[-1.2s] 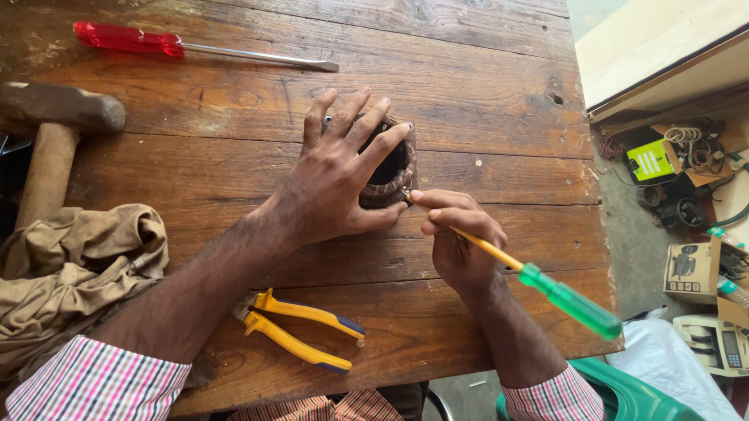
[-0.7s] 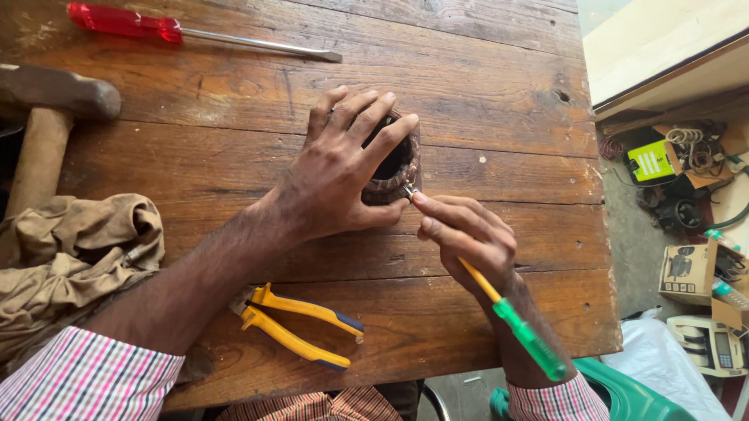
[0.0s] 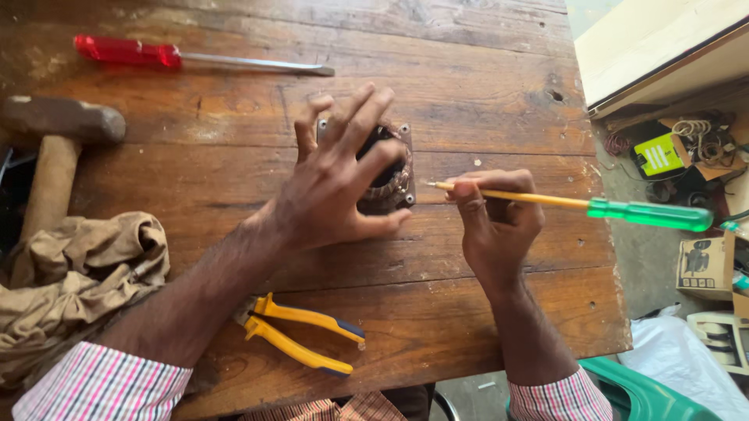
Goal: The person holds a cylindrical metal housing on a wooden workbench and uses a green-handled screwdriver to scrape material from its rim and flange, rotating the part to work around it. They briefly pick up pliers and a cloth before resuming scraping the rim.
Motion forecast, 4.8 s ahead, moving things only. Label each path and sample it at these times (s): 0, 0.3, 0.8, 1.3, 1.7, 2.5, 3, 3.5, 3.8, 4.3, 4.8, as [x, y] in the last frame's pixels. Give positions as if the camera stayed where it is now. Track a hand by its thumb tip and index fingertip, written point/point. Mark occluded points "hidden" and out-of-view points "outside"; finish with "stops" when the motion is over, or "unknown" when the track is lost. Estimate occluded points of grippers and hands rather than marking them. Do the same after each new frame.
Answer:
green-handled screwdriver: [573, 203] [539, 223] [529, 263] [574, 211] [535, 170] [523, 211] stops
tan cloth: [73, 287] [73, 287] [73, 287] [73, 287] [112, 285] outside outside [267, 298] [59, 329] [39, 282] [39, 282]
yellow-handled pliers: [283, 325] [283, 325] [283, 325] [283, 325] [283, 325] [283, 325] [283, 325] [283, 325] [283, 325] [270, 311] [392, 310]
left hand: [405, 213]/[397, 150] [404, 211]/[388, 199] [397, 223]/[384, 206] [339, 191]/[334, 151] [139, 265]/[105, 261] outside/[433, 382] outside [266, 372]/[272, 334] [153, 334]/[151, 292] [169, 241]/[133, 196] [369, 141]/[361, 81]
right hand: [462, 186]/[473, 184] [441, 187]/[456, 194] [456, 184]/[462, 196] [536, 155]/[541, 152] [535, 201]/[546, 187] outside outside outside/[345, 407] [473, 320]/[477, 300] [277, 344]/[302, 312] [382, 333]/[398, 311]

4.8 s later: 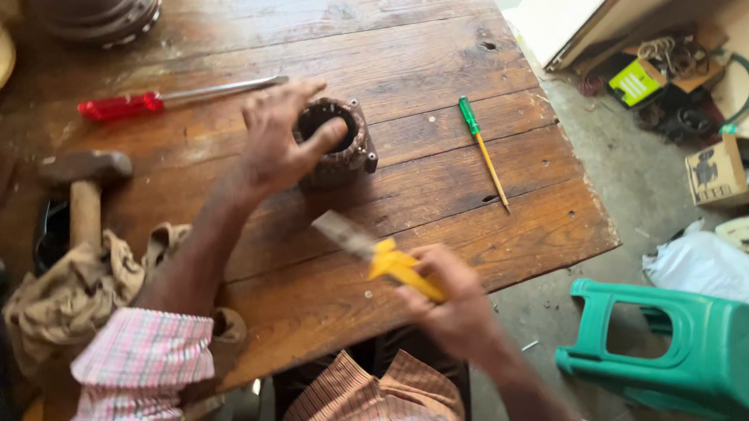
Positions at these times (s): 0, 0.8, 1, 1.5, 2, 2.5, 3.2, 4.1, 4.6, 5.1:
cylindrical metal housing: [335, 140] [334, 135] [334, 134] [335, 134] [335, 133] [334, 133] [344, 140] [349, 143] [344, 158] [343, 152]
yellow-handled pliers: [386, 258] [410, 184] [403, 197] [387, 211] [384, 205] [388, 209] [418, 188] [463, 178] [490, 204] [471, 188]
left hand: [338, 133]/[319, 86] [369, 177]/[335, 97] [369, 177]/[334, 96] [368, 179]/[333, 97] [368, 174]/[328, 97] [373, 171]/[332, 97] [386, 189]/[341, 97] [383, 184]/[330, 103] [367, 222]/[359, 122] [377, 209]/[371, 189]
right hand: [393, 295]/[404, 274] [413, 213]/[420, 218] [432, 207]/[418, 223] [418, 225]/[413, 248] [408, 227]/[410, 249] [407, 251]/[383, 227] [430, 219]/[450, 195] [469, 221]/[470, 203] [490, 232]/[515, 214] [487, 154]/[499, 152]

